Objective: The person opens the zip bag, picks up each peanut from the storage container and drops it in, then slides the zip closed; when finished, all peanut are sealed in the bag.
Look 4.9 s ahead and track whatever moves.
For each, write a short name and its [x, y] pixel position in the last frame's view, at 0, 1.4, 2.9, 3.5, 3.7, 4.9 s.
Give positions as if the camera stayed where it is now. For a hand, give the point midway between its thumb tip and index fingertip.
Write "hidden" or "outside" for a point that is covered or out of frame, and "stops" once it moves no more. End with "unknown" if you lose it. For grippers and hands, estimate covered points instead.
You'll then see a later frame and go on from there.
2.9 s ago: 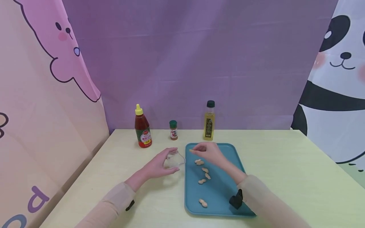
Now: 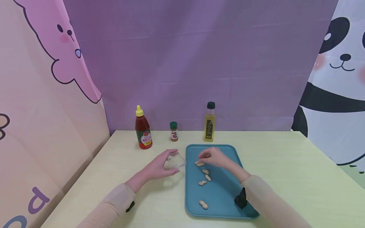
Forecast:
right hand: [205, 157] [206, 162] [189, 159] [192, 154] [195, 152] [205, 158]

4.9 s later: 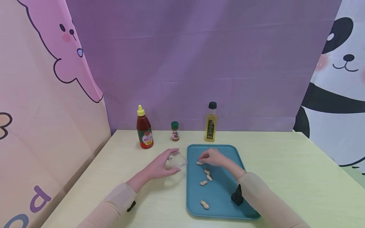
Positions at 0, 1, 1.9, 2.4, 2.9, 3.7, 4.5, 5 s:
peanut in shell: [200, 163] [200, 162] [188, 159] hidden hidden hidden hidden hidden
right hand: [206, 158] [207, 161] [195, 158] [192, 159] [194, 158] [209, 164] [212, 170] [213, 167]

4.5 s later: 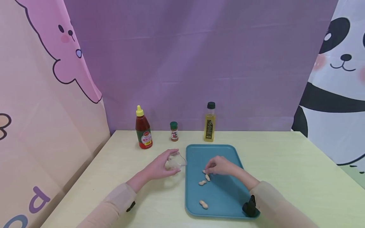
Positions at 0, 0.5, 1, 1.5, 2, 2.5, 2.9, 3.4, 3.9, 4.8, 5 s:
peanut in shell: [205, 172] [205, 170] [206, 171] [201, 158] [183, 157] hidden hidden hidden hidden hidden hidden
right hand: [211, 169] [212, 167] [212, 169] [206, 157] [190, 156] [186, 158] [189, 158] [201, 161] [210, 168] [212, 173] [213, 175]

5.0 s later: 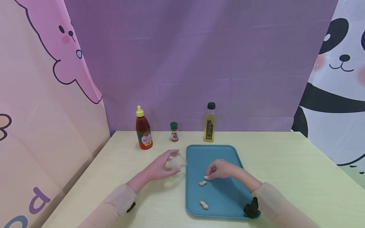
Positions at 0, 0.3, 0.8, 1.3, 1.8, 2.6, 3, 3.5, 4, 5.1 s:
peanut in shell: [206, 177] [207, 178] [204, 168] [188, 157] [178, 159] hidden hidden hidden hidden hidden
peanut in shell: [203, 183] [203, 183] [203, 183] [203, 183] [203, 183] [203, 183] [203, 183] [203, 183] [203, 183] [198, 170]
right hand: [214, 176] [214, 176] [210, 166] [195, 156] [186, 158] [192, 159] [202, 165] [206, 175] [209, 180] [205, 169]

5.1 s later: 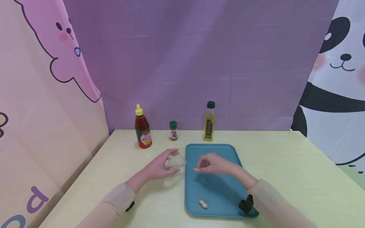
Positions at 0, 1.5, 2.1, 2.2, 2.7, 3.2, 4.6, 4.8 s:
peanut in shell: [203, 204] [203, 204] [203, 204] [203, 204] [203, 204] [204, 202] [208, 189] [205, 179]
right hand: [204, 169] [191, 163] [202, 181] [203, 184] [210, 198] [211, 200] [215, 186] [212, 177]

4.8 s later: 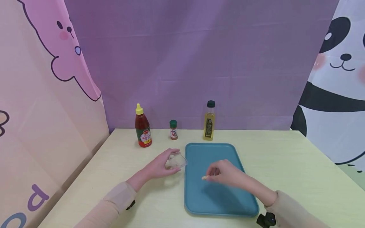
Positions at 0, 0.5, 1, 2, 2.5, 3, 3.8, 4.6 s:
clear plastic zip bag: [175, 161] [175, 162] [174, 161] [173, 160] [168, 160] [170, 154] [203, 156] [203, 158]
peanut in shell: [205, 178] [193, 160] [182, 158] hidden hidden hidden hidden hidden
left hand: [187, 157] [187, 157] [187, 157] [186, 155] [177, 148] [175, 139] [200, 144] [204, 144]
right hand: [211, 176] [200, 159] [189, 157] [189, 162] [185, 159] [187, 139] [218, 141] [208, 143]

